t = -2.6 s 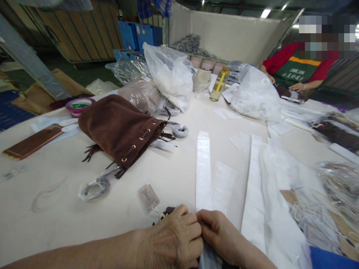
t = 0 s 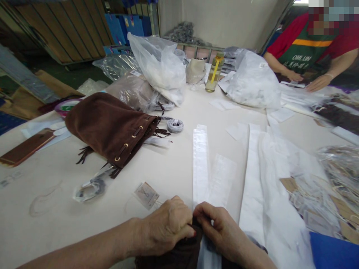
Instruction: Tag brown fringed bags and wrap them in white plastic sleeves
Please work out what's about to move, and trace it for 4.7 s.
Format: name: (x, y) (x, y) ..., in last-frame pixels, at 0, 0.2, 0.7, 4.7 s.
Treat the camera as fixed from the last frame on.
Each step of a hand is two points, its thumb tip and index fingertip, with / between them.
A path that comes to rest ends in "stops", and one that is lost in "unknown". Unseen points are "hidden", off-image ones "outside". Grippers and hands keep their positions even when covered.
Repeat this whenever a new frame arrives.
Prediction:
brown fringed suede bag: (188, 253) (187, 252) (188, 248) (339, 132)
brown fringed suede bag: (111, 129) (111, 129) (111, 129) (41, 140)
left hand: (190, 229)/(185, 228) (188, 223)/(186, 223) (190, 209)/(191, 213) unknown
right hand: (199, 216)/(195, 222) (200, 215)/(197, 221) (211, 221)/(203, 211) unknown

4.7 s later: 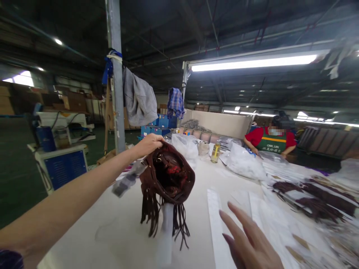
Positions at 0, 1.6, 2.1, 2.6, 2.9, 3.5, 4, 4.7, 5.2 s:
brown fringed suede bag: (167, 179) outside outside outside outside outside outside outside outside

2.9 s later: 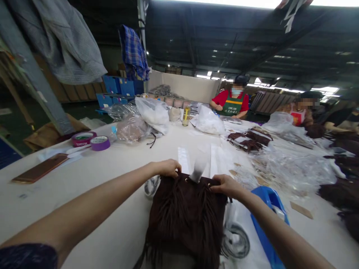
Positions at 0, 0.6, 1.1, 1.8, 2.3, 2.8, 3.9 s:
brown fringed suede bag: (186, 220) (187, 207) (188, 213) (188, 218) (189, 212) (193, 206) (187, 205)
left hand: (176, 178)/(180, 176) (197, 199)/(198, 193) (165, 185)/(163, 181) (164, 206)/(176, 195) (165, 220)/(165, 198) (170, 201)/(162, 197) (163, 202)/(161, 199)
right hand: (212, 189)/(212, 189) (196, 185)/(191, 186) (224, 203)/(222, 201) (225, 233)/(217, 228) (212, 237)/(210, 220) (216, 215)/(223, 213) (209, 217)/(210, 212)

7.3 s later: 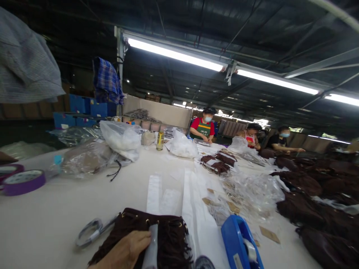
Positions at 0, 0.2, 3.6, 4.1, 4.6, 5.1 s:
brown fringed suede bag: (149, 243) (145, 261) hidden (137, 229) (144, 231) (144, 241)
left hand: (143, 248)/(156, 244) (154, 221)/(154, 222) unknown

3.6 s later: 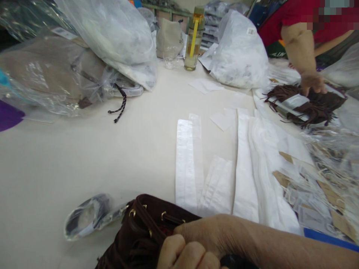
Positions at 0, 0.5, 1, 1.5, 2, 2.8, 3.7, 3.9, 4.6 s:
brown fringed suede bag: hidden (154, 238) (169, 237) (168, 268) outside outside outside (179, 260) outside
short translucent white plastic strip: hidden hidden (219, 176) (219, 176) (216, 192) (219, 191) (209, 195) (204, 171) (188, 254)

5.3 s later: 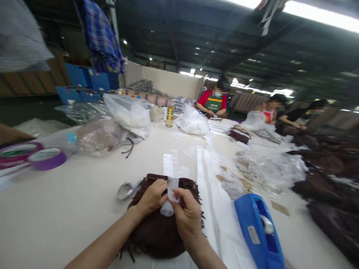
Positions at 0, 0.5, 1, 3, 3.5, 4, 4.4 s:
brown fringed suede bag: (165, 215) (166, 215) (166, 214) hidden (173, 220) (163, 221) (161, 216)
short translucent white plastic strip: (173, 189) (169, 199) (164, 208) hidden (173, 211) (164, 212) (162, 209)

